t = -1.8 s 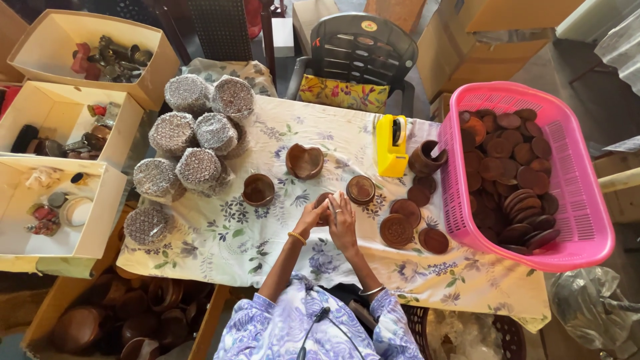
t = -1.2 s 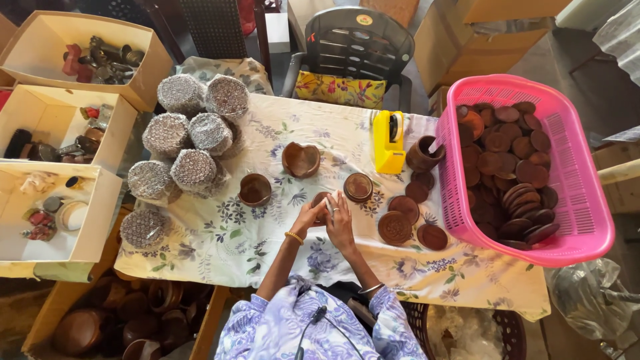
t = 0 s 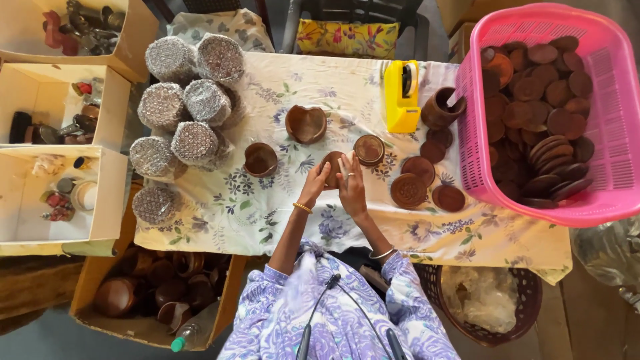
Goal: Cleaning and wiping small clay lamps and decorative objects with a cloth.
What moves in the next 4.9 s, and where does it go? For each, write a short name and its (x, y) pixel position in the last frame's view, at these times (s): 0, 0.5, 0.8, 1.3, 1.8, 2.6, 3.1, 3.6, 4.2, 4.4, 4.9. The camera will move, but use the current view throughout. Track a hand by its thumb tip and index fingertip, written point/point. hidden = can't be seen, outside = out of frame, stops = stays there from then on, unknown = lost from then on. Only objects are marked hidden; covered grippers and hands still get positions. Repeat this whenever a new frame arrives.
small pale wiping cloth: (343, 169) (342, 170) (342, 170) (335, 161) (333, 162) (329, 164) (344, 168) (357, 172) (358, 174) stops
round brown coaster: (333, 169) (332, 170) (332, 171) (330, 179) (339, 160) (332, 189) (327, 189) (336, 175) (336, 178) stops
left hand: (328, 163)/(336, 160) (328, 164)/(335, 161) (329, 163)/(336, 163) (327, 162)/(335, 176) (318, 154)/(329, 168) (337, 166)/(329, 183) (329, 161)/(346, 169) (319, 156)/(335, 150) (316, 157)/(345, 156) (323, 161)/(339, 159) (342, 176)/(341, 177)
right hand: (339, 173)/(343, 156) (337, 173)/(342, 157) (337, 174)/(342, 156) (334, 173)/(332, 156) (328, 177)/(327, 156) (331, 169)/(329, 157) (330, 176)/(332, 159) (349, 174)/(359, 161) (325, 184)/(328, 161) (323, 177)/(321, 160) (359, 172)/(358, 172)

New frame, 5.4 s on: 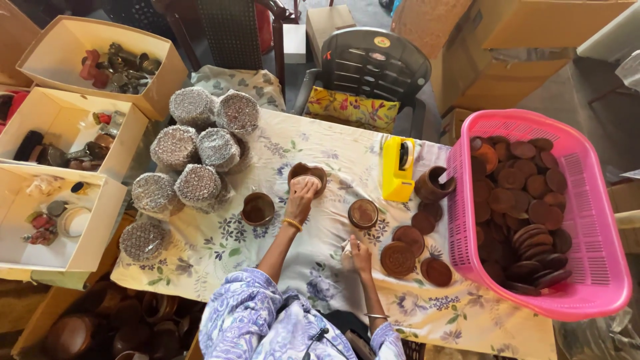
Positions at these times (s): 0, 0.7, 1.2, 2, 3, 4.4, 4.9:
small pale wiping cloth: (348, 246) (347, 244) (364, 214) (340, 229) (341, 228) (362, 209) (375, 206)
round coaster with pale rim: (363, 213) (363, 213) (372, 215) (339, 226) (321, 239) (309, 228) (301, 239)
round dark brown coaster: hidden hidden hidden (366, 213) (329, 239) (334, 234) (335, 234)
left hand: (307, 195)/(316, 180) (319, 201)/(317, 183) (357, 270)/(352, 248) (338, 260)/(324, 226) (315, 241)/(313, 229) (338, 250)/(333, 226) (340, 249)/(334, 225)
right hand: (352, 236)/(346, 245) (352, 234)/(348, 248) (352, 215)/(367, 204) (342, 244)/(341, 217) (328, 240)/(345, 214) (358, 212)/(369, 201) (359, 204)/(374, 204)

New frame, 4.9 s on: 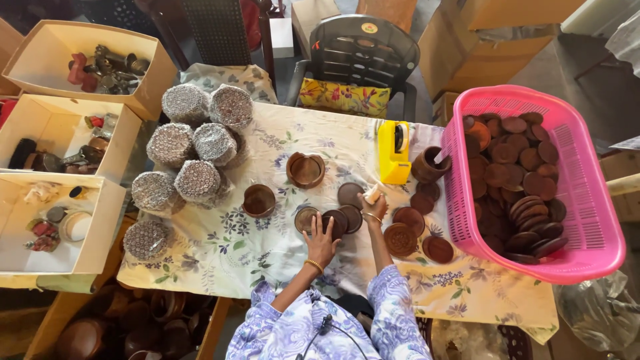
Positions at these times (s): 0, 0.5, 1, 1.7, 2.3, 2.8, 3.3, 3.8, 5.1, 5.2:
small pale wiping cloth: (372, 195) (369, 199) (354, 185) (354, 184) (380, 205) (368, 224) (343, 208) (343, 220) (324, 217) (341, 213)
round dark brown coaster: (334, 224) (334, 227) (324, 243) stops
round brown coaster: (351, 195) (351, 195) (356, 182) (360, 183) (373, 208) (359, 266) (323, 242) (318, 239) (323, 248) (330, 243)
left hand: (340, 239)/(332, 215) (347, 230)/(338, 215) (342, 240)/(339, 233) (338, 220)/(340, 213) (329, 215)/(330, 208) (353, 224)/(374, 235) (296, 202)/(329, 194) (297, 207)/(324, 205) (308, 206)/(336, 210) (313, 206)/(335, 209)
right hand: (356, 193)/(371, 193) (360, 200)/(374, 193) (352, 192)/(363, 181) (343, 188)/(365, 180) (377, 213)/(388, 208) (368, 232)/(373, 218) (332, 222)/(335, 204) (361, 211)/(355, 213) (324, 238)/(322, 217) (335, 228)/(333, 209)

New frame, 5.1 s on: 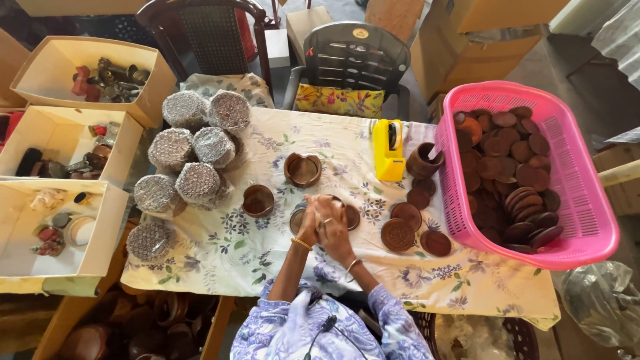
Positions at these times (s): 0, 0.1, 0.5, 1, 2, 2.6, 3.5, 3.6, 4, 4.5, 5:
small pale wiping cloth: (322, 203) (338, 198) (339, 199) (338, 206) (330, 202) (335, 197) (328, 195) (335, 193) (336, 193) (332, 193) (337, 189)
round brown coaster: (318, 218) (325, 214) (327, 212) (329, 217) (326, 217) (324, 212) (331, 218) (332, 214) (322, 204) (318, 202) (327, 206)
left hand: (307, 195)/(334, 199) (311, 195)/(333, 198) (313, 192)/(337, 194) (329, 203)/(337, 211) (322, 215)/(326, 210) (318, 211)/(325, 202) (330, 216)/(332, 210) (331, 213)/(331, 208) (325, 202)/(324, 193) (321, 201)/(324, 197) (332, 212)/(330, 208)
right hand: (322, 223)/(320, 203) (333, 214)/(331, 195) (331, 214)/(335, 193) (337, 209)/(341, 192) (334, 207)/(332, 196) (333, 208)/(338, 193) (333, 209)/(333, 192) (334, 207)/(338, 190) (333, 200)/(339, 186) (326, 198)/(334, 183) (336, 194)/(341, 181)

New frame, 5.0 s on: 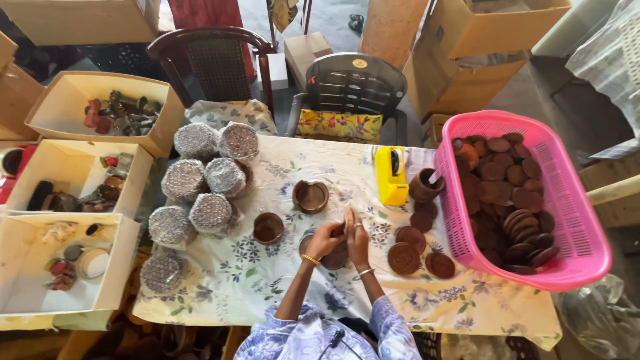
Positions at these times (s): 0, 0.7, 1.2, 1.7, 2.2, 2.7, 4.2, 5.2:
small pale wiping cloth: (349, 215) (349, 222) (363, 221) (352, 219) (355, 217) (358, 217) (357, 224) (352, 227)
round brown coaster: (339, 231) (349, 245) (348, 237) (344, 223) (340, 217) (343, 225) (353, 249) (352, 250)
left hand: (344, 237)/(342, 233) (348, 226)/(348, 238) (341, 217)/(343, 226) (333, 214)/(339, 217) (324, 211)/(334, 210) (332, 213)/(340, 219) (356, 227)/(353, 232) (351, 227)/(352, 233)
right hand: (349, 220)/(353, 207) (353, 226)/(353, 214) (361, 228)/(362, 214) (354, 230)/(357, 213) (358, 225)/(361, 208) (360, 225)/(359, 212) (362, 227)/(359, 211) (358, 230)/(350, 220)

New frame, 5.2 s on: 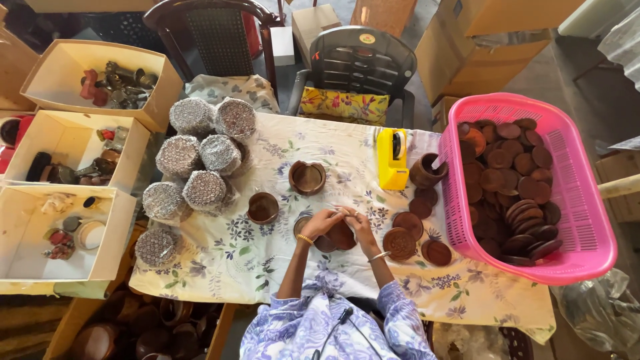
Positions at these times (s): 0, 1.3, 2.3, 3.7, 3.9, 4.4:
small pale wiping cloth: (343, 211) hidden (356, 207) (346, 222) (348, 210) (348, 220)
round brown coaster: (341, 234) (349, 238) (343, 221) (340, 230) (340, 219) (341, 235)
left hand: (342, 211)/(343, 217) (346, 215)/(354, 223) (338, 209)/(343, 213) (332, 210)/(339, 224) (329, 201)/(337, 211) (336, 221)/(341, 223)
right hand: (349, 214)/(342, 204) (351, 219)/(343, 216) (362, 213)/(357, 201) (361, 208)/(342, 215) (358, 208)/(346, 205) (364, 207)/(344, 210)

